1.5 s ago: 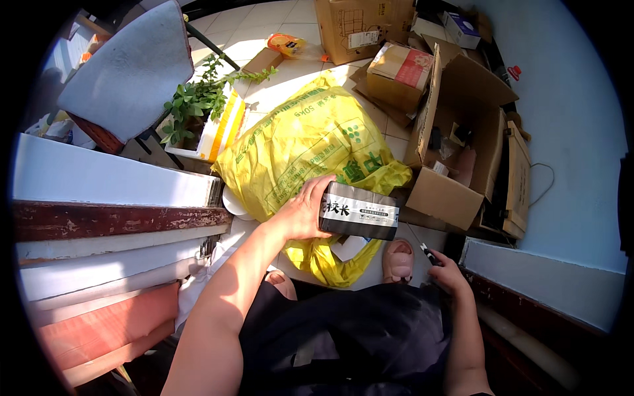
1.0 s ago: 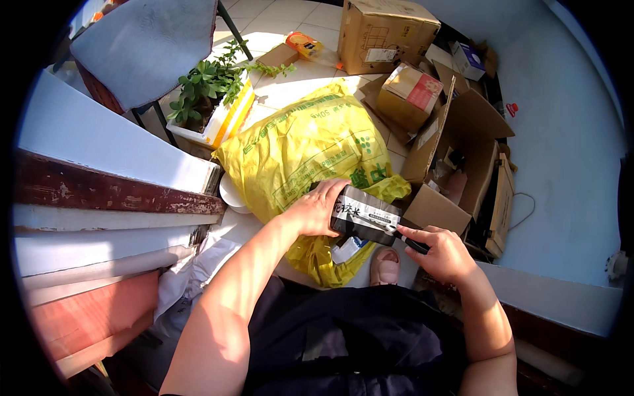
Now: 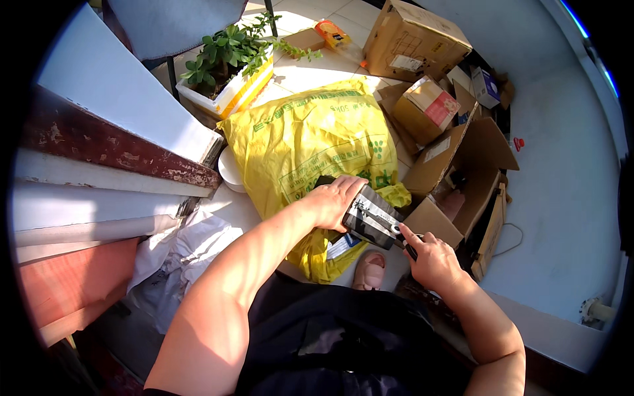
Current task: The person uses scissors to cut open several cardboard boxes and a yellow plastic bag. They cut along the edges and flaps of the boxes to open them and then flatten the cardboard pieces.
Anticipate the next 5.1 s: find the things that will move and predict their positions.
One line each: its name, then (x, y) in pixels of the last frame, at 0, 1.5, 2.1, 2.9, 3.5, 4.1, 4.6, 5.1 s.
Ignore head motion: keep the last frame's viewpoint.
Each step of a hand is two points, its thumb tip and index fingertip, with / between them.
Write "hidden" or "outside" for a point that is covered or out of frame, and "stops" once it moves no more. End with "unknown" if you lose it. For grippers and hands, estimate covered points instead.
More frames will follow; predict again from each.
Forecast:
small black printed box: (369, 216) (362, 221) (365, 216) (344, 204) (348, 207) (352, 206) (347, 206) (341, 211)
black-handled scissors: (398, 238) (418, 254) (402, 260) stops
left hand: (344, 228)/(363, 178) (342, 232)/(358, 187) (339, 229)/(365, 181) (340, 236)/(349, 217) (340, 234)/(342, 218) (363, 243)/(370, 224) (361, 246)/(360, 244) (343, 265)/(344, 261)
right hand: (406, 252)/(403, 226) (427, 268)/(423, 246) (382, 237)/(397, 199) (360, 220)/(368, 190) (377, 206)/(369, 191) (377, 203)/(383, 200) (368, 202)/(378, 190) (356, 195)/(369, 196)

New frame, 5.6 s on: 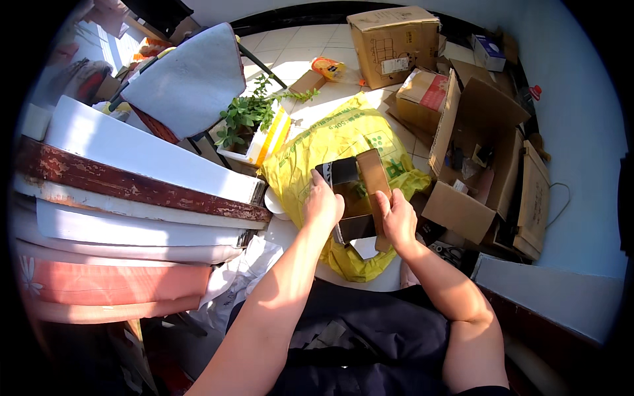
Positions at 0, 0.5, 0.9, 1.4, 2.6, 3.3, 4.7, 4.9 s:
small black printed box: (357, 198) (354, 212) (359, 217) (359, 213) (334, 186) (330, 181) hidden hidden
large open brown cardboard box: (474, 158) (474, 158) (474, 158) (474, 158) (474, 158) (478, 154) (331, 197) (333, 204)
small pink box: (481, 185) (481, 185) (481, 185) (481, 185) (481, 185) (481, 185) (369, 217) (367, 224)
left hand: (334, 198)/(311, 171) (334, 199)/(319, 182) (335, 191)/(338, 189) (341, 165)/(334, 141) (337, 201)/(344, 196) (309, 203)/(312, 199) (262, 220)/(236, 197) (257, 217)/(234, 193)
right hand: (377, 196)/(390, 203) (362, 191)/(363, 177) (374, 201)/(374, 194) (361, 175)/(375, 181) (337, 173)/(330, 190) (456, 210)/(461, 194) (354, 283)/(355, 269) (316, 268)/(340, 256)

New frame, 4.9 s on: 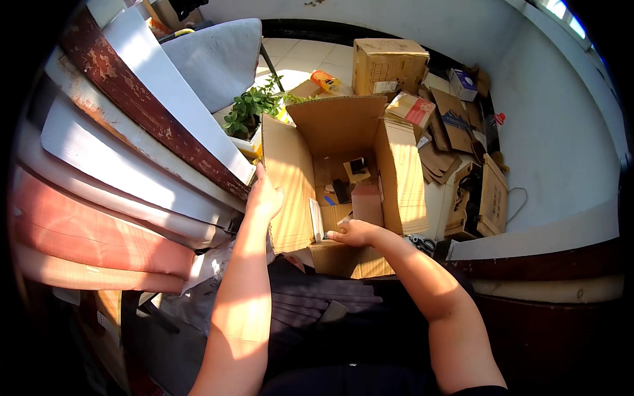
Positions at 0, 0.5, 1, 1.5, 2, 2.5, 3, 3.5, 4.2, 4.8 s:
large open brown cardboard box: (344, 183) (339, 180) (338, 181) (342, 182) (348, 182) (349, 179) (352, 170) (383, 149) (360, 163) (347, 164)
small pink box: (367, 205) (356, 207) (356, 201) (355, 222) (365, 203) (370, 187) (358, 186) (412, 162) hidden hidden
flat white printed packet: (316, 220) (313, 213) (333, 216) (354, 190) (321, 195) (338, 193) (356, 192) (375, 191) hidden hidden
left hand: (277, 187)/(256, 163) (282, 188)/(261, 160) (290, 186)/(266, 159) (292, 181)/(269, 154) (301, 183)/(280, 153) (303, 181)/(282, 156) (296, 158)/(274, 139) (314, 167)/(291, 145) (393, 218)/(399, 169) (324, 208)/(320, 186)
right hand: (326, 238)/(341, 233) (308, 230)/(322, 221) (346, 218)/(344, 215) (361, 189)/(359, 186) (354, 226)/(342, 209) (363, 227)/(357, 209) (369, 241)/(364, 212) (440, 191)/(437, 185) (334, 247)/(334, 236) (386, 202)/(390, 189)

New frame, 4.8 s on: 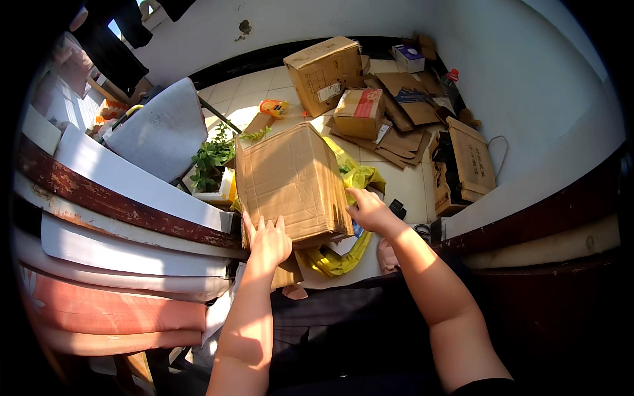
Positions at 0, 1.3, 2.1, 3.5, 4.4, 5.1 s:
black-handled scissors: (423, 232) (411, 236) (417, 229) (338, 178) (338, 234) (365, 195)
large open brown cardboard box: (292, 188) (289, 187) (285, 188) hidden (283, 189) (279, 191)
left hand: (287, 236)/(278, 216) (300, 210)/(277, 186) (300, 197)/(280, 175) unknown
right hand: (344, 209)/(346, 195) (417, 251)/(419, 230) (413, 239)/(418, 234) (351, 202)/(340, 184) (358, 257)/(339, 242) (373, 208)/(370, 202)

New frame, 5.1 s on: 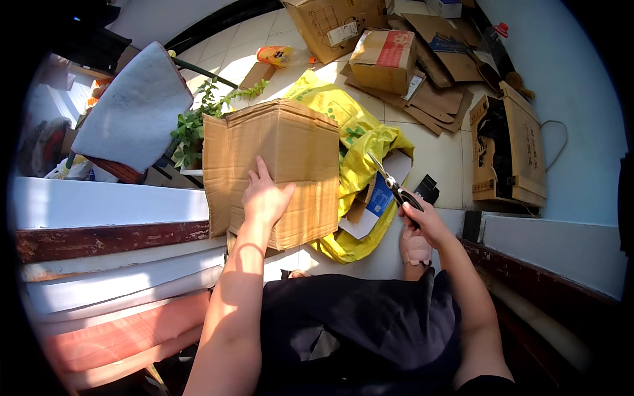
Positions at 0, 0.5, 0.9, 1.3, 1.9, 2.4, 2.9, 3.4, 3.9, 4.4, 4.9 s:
black-handled scissors: (394, 187) (344, 161) (341, 184) (345, 224) (441, 194) (445, 205) stops
large open brown cardboard box: (275, 173) (278, 172) (277, 173) (278, 175) (277, 174) (280, 174) (284, 172) (288, 177) (273, 174) (261, 180) (259, 190)
left hand: (293, 187)/(254, 158) (290, 185)/(255, 156) (293, 183)/(257, 158) (293, 181)/(260, 159) (295, 186)/(256, 160) (287, 184)/(263, 161) (291, 184)/(270, 157) (279, 194)/(253, 168) (290, 187)/(257, 158) (302, 194)/(275, 148) (285, 218)/(261, 155)
right hand: (404, 203)/(400, 187) (357, 160)/(343, 156) (350, 186)/(339, 179) (354, 227)/(344, 223) (432, 213)/(446, 195) (326, 194)/(350, 157) (348, 179)/(343, 163) (365, 182)/(374, 153) (321, 116)/(311, 130) (298, 163)/(294, 170) (311, 163)/(313, 129)

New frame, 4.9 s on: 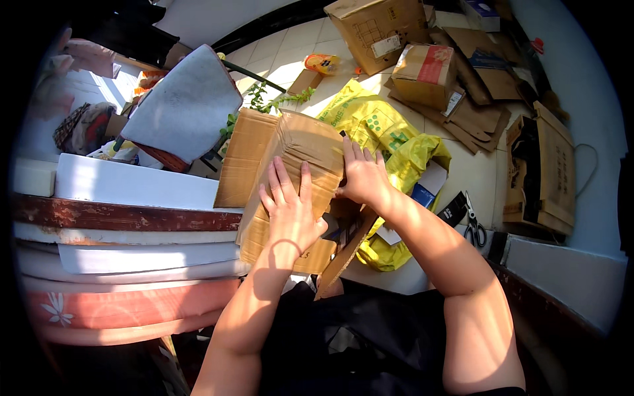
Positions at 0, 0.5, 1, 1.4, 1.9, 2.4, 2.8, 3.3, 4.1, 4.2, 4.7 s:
large open brown cardboard box: (297, 193) (284, 190) (298, 196) (305, 199) (306, 187) (297, 190) (299, 190) (294, 194) (323, 195) stops
left hand: (319, 220)/(301, 162) (310, 169)/(300, 141) (315, 195)/(309, 170) (327, 224)/(325, 204) (306, 214)/(307, 192) (338, 220)/(347, 223) (292, 198)/(317, 187) (309, 182)/(310, 180) (332, 213)/(341, 213) (331, 213)/(341, 213) (335, 216)/(347, 222)
right hand: (347, 172)/(350, 142) (333, 171)/(334, 164) (365, 178)/(364, 180) (370, 179)/(371, 177) (390, 173)/(401, 145) (337, 180)/(329, 155) (337, 187)/(338, 173) (333, 191)/(334, 179) (472, 236)/(482, 221) (471, 239)/(482, 222) (469, 242)/(481, 218)

